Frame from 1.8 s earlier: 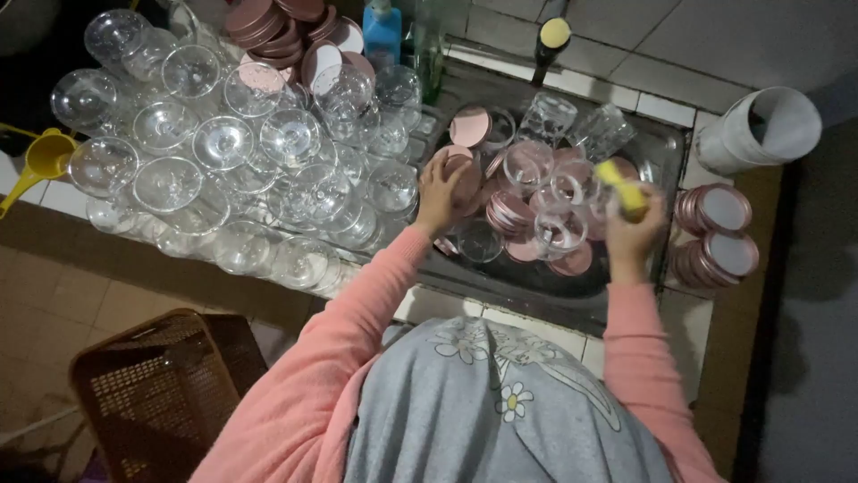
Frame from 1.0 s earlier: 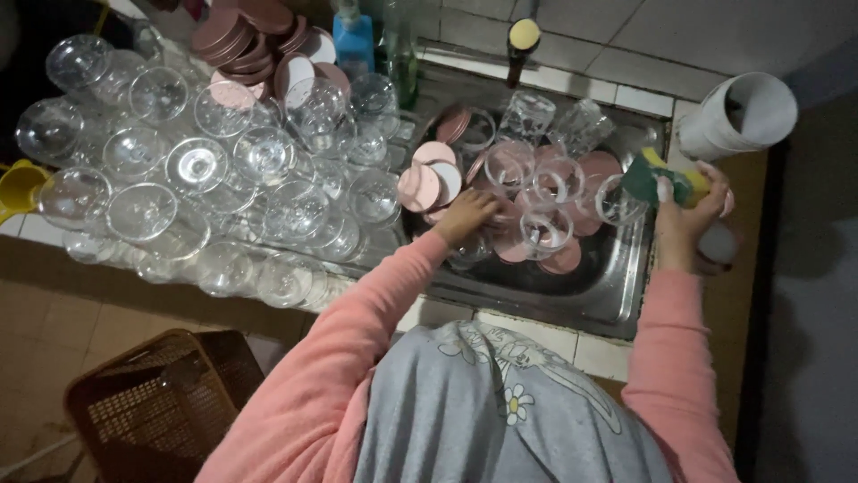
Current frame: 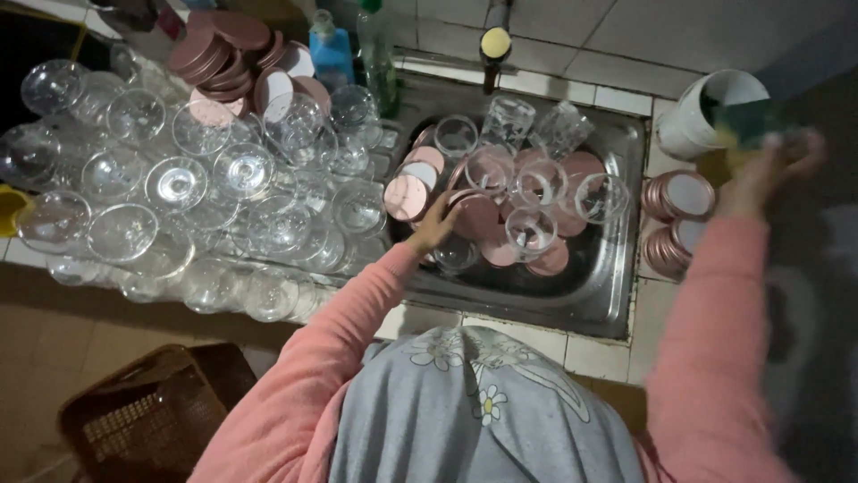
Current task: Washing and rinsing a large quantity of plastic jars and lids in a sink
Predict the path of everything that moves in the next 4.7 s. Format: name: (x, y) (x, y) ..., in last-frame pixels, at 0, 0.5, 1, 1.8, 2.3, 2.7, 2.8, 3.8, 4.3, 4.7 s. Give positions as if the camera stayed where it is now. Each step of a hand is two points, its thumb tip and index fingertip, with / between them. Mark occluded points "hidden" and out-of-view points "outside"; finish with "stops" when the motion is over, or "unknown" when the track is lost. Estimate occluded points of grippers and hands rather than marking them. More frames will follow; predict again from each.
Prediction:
yellow and green sponge: (753, 126) (732, 91) (739, 102) stops
bunch of pink lids: (475, 216) (459, 209) (467, 168) (527, 144) (516, 146) (477, 127) (490, 129) (525, 139) (433, 113) (435, 109)
left hand: (462, 203)/(465, 190) (440, 198)/(444, 191) (447, 158)/(435, 153) (497, 114)/(502, 109) (465, 115)/(471, 99) (439, 99)/(425, 108) (455, 103)/(446, 109) (482, 93)/(496, 122) (431, 95)/(419, 89) (425, 112)/(425, 89)
right hand: (776, 140)/(812, 131) (726, 86)/(739, 68) (478, 63)/(500, 22) (530, 133)/(541, 138) (526, 128)/(553, 138) (491, 119)/(479, 123) (511, 118)/(496, 120) (538, 145)/(566, 132) (481, 143)/(483, 144) (503, 132)/(514, 128)

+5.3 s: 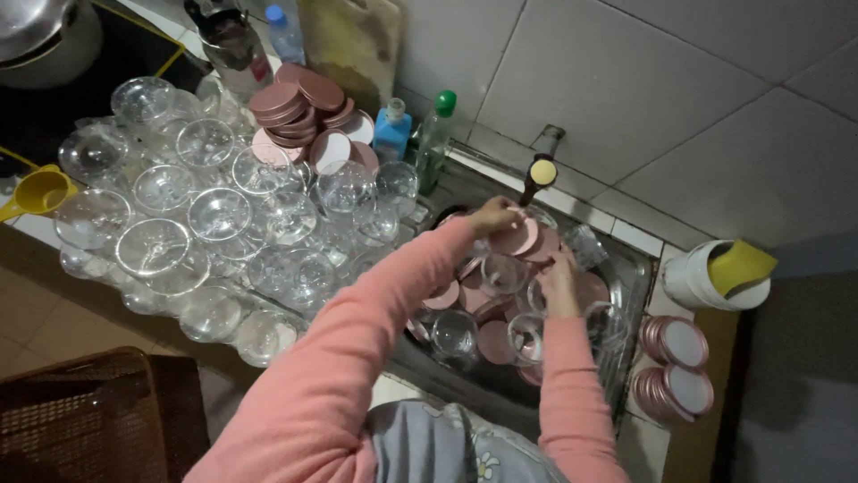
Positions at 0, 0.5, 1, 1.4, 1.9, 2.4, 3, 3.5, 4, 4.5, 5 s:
bunch of pink lids: (517, 235) (504, 222) (483, 191) (319, 79) stops
pink lid with white lining: hidden hidden (424, 269) (505, 225) (528, 228) (525, 225) (519, 236) (323, 87) (331, 91) (345, 106) (359, 111)
small stack of pink lids: hidden hidden hidden (438, 259) (438, 259) (438, 259) (438, 259) (437, 257) (497, 214) (506, 220) (511, 223)
left hand: (527, 217)/(525, 217) (522, 209)/(513, 207) (494, 180)/(485, 165) (311, 66)/(304, 55) (315, 61)/(292, 39) (461, 139)/(450, 106) (492, 188)/(497, 177) (316, 62)/(305, 39) (312, 80)/(296, 51) (335, 120)/(338, 85) (466, 228)/(462, 224)
right hand: (548, 248)/(553, 237) (524, 241)/(531, 236) (409, 289)/(421, 252) (523, 208)/(501, 214) (520, 208)/(535, 212) (526, 221)/(536, 222) (509, 215)/(509, 224) (428, 286)/(430, 257) (523, 208)/(509, 217) (492, 225)/(486, 226) (514, 239)/(513, 229)

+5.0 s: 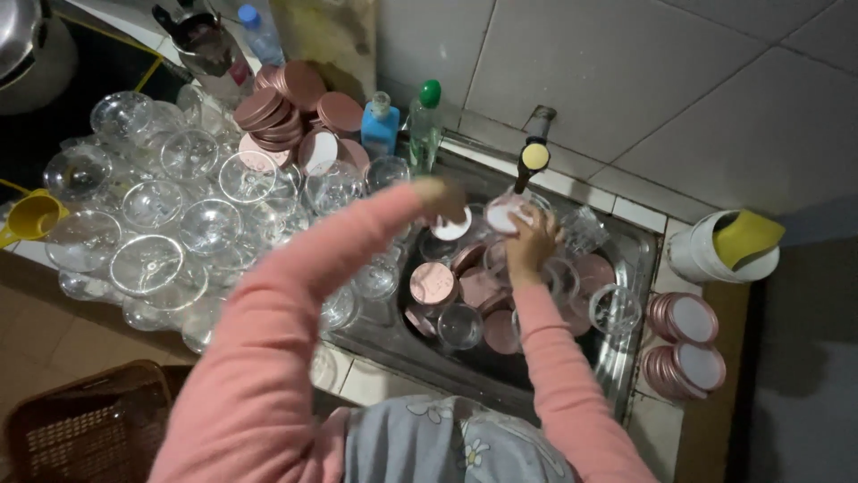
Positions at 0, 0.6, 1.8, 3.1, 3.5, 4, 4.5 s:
small stack of pink lids: (507, 215) (550, 222) (507, 210) (407, 112) (340, 85) (350, 85) (480, 163)
pink lid with white lining: (450, 224) hidden hidden (511, 213) (514, 220) (531, 217) (561, 232)
left hand: (461, 223)/(458, 218) (492, 212)/(503, 198) (517, 199)/(508, 186) (392, 121)/(391, 93) (325, 79)/(331, 92) (326, 92)/(337, 82) (453, 153)/(441, 152)
right hand: (512, 229)/(510, 220) (537, 222)/(556, 224) (426, 208)/(427, 172) (522, 226)/(527, 223) (520, 242)/(513, 233) (535, 228)/(551, 226) (554, 244)/(545, 254)

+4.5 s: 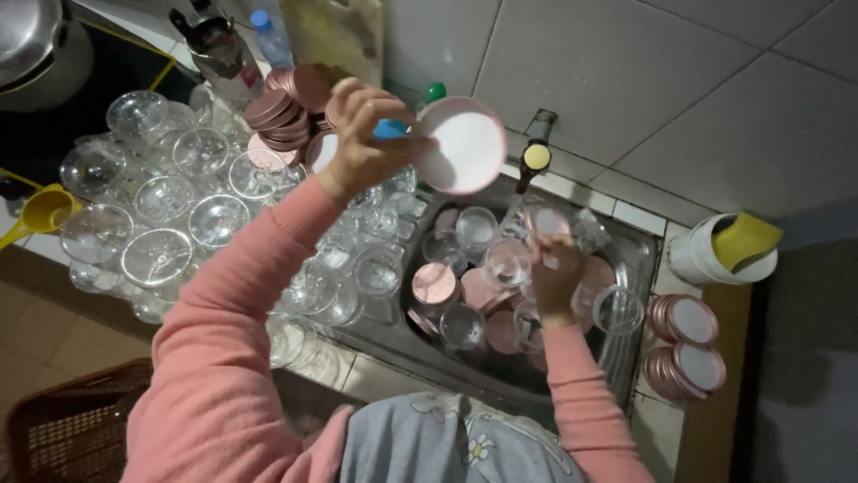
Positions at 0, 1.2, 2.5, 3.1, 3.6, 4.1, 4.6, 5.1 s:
small stack of pink lids: (460, 145) (528, 215) (478, 205) (318, 92) (328, 95) (309, 84) stops
pink lid with white lining: (547, 223) (683, 297) (693, 314) stops
pink lid with white lining: (434, 283) (434, 283) (434, 283) (431, 282) (521, 207) (514, 212) (508, 213) (522, 213)
left hand: (439, 140)/(427, 139) (507, 217)/(510, 207) (490, 213)/(482, 184) (314, 91)/(299, 70) (305, 87)/(305, 71) (312, 92)/(302, 87) (372, 62)/(374, 64) (518, 211)/(505, 200)
right hand: (539, 233)/(531, 244) (666, 308)/(675, 306) (496, 206)/(511, 201) (428, 281)/(420, 280) (525, 219)/(531, 214) (542, 226)/(528, 217) (513, 220)/(520, 217) (528, 222)/(528, 231)

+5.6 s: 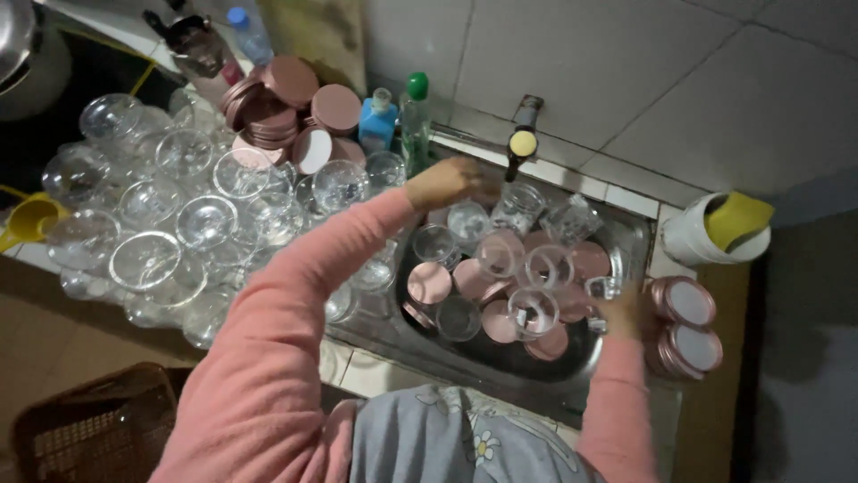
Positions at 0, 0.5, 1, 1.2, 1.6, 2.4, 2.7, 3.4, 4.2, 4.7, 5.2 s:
pink lid with white lining: (480, 184) (275, 73) (243, 83) (231, 87) (219, 87) stops
clear plastic jar: (607, 301) (573, 222) (509, 208) (498, 204) (503, 196) (517, 203) (519, 201) (515, 208) (496, 201) (508, 211) (442, 209)
left hand: (478, 195)/(482, 190) (265, 85)/(242, 55) (275, 85)/(279, 62) (284, 88)/(281, 73) (288, 102)/(286, 85) (501, 191)/(495, 203) (505, 179)/(501, 181) (512, 239)/(510, 177) (486, 232)/(495, 173) (494, 241)/(507, 184) (459, 227)/(440, 194)
right hand: (580, 289)/(626, 272) (599, 196)/(599, 206) (513, 188)/(532, 196) (481, 201)/(532, 191) (481, 207)/(537, 189) (537, 180)/(544, 194) (516, 209)/(556, 210) (494, 244)/(511, 232) (480, 215)/(476, 197) (497, 233)/(508, 199) (510, 218)/(521, 196)

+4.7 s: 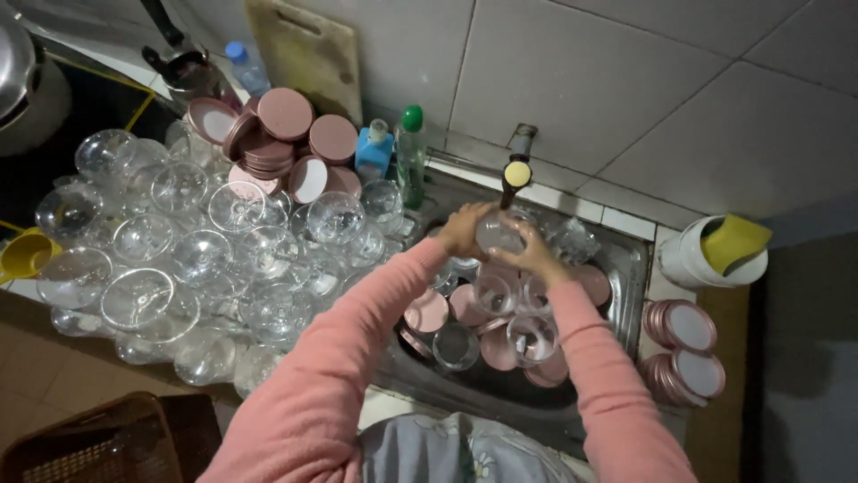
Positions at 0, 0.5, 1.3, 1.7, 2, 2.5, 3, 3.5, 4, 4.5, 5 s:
clear plastic jar: (500, 233) (435, 232) (363, 211) (352, 207) (341, 207) (197, 236) outside (99, 157) (48, 145) stops
pink lid with white lining: hidden hidden (448, 228) (436, 233) (466, 212) (500, 206) (503, 214) (502, 221) (495, 215) (504, 220) (503, 228)
left hand: (488, 261)/(499, 205) (453, 249)/(433, 216) (342, 188)/(340, 171) (306, 189)/(353, 204) (297, 192)/(341, 201) (260, 256)/(181, 200) (94, 156)/(16, 110) (127, 159)/(55, 106) (203, 98)/(164, 57) (500, 200)/(500, 216) (514, 229)/(518, 220)
right hand: (491, 254)/(501, 219) (504, 237)/(513, 215) (445, 231)/(438, 222) (435, 260)/(423, 237) (476, 208)/(477, 214) (509, 206)/(509, 217) (516, 220)/(515, 222) (514, 223)/(517, 227) (500, 227)/(510, 212) (505, 242)/(498, 229) (484, 303)/(506, 263)

